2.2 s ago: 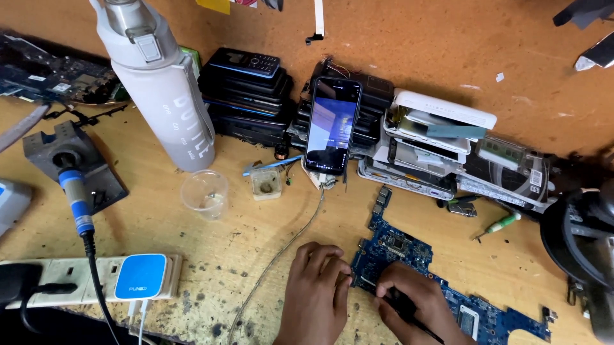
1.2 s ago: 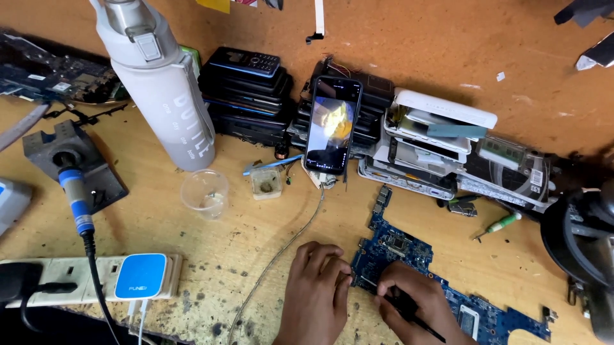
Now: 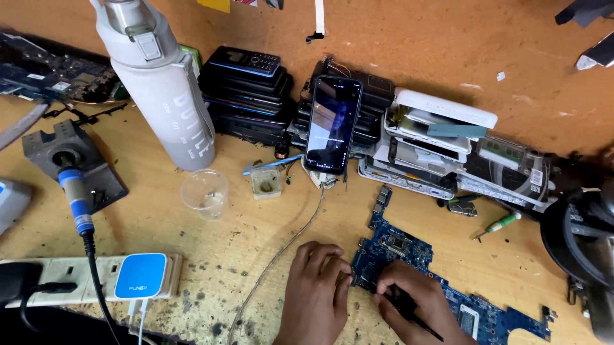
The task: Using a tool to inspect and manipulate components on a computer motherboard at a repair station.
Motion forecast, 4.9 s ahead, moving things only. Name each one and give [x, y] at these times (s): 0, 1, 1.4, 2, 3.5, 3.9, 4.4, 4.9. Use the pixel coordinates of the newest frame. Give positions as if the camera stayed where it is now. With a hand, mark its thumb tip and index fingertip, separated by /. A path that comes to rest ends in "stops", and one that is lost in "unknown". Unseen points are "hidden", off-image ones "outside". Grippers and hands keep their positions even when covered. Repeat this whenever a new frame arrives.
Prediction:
black tweezers: [403, 310] [405, 310] [405, 309] [406, 312] [412, 310] [421, 299] [418, 296] [416, 296]
left hand: [349, 277]/[347, 277] [349, 276]/[346, 277] [349, 277]/[346, 275] [348, 276]/[346, 277] [355, 274]/[360, 266] [365, 282]/[368, 287] [365, 290]/[363, 282] [358, 284]/[361, 279]
right hand: [375, 292]/[380, 299] [375, 292]/[379, 300] [375, 292]/[381, 298] [379, 294]/[383, 302] [380, 293]/[388, 298] [388, 285]/[396, 290] [388, 276]/[378, 270] [385, 278]/[376, 271]

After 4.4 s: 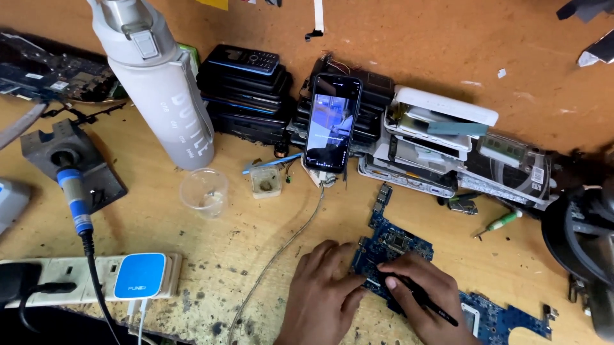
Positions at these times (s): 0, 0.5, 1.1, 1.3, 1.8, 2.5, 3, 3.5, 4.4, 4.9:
black tweezers: [418, 295] [416, 295] [414, 296] [414, 297] [408, 303] [408, 304] [409, 303] stops
left hand: [365, 289]/[363, 281] [358, 283]/[361, 278] [363, 289]/[346, 291] [352, 271]/[340, 282] [348, 273]/[348, 273] stops
right hand: [388, 275]/[378, 269] [385, 277]/[376, 270] [384, 279]/[375, 270] [384, 280]/[377, 272] [375, 291]/[381, 294] [376, 294]/[384, 301] [379, 288]/[380, 296] stops

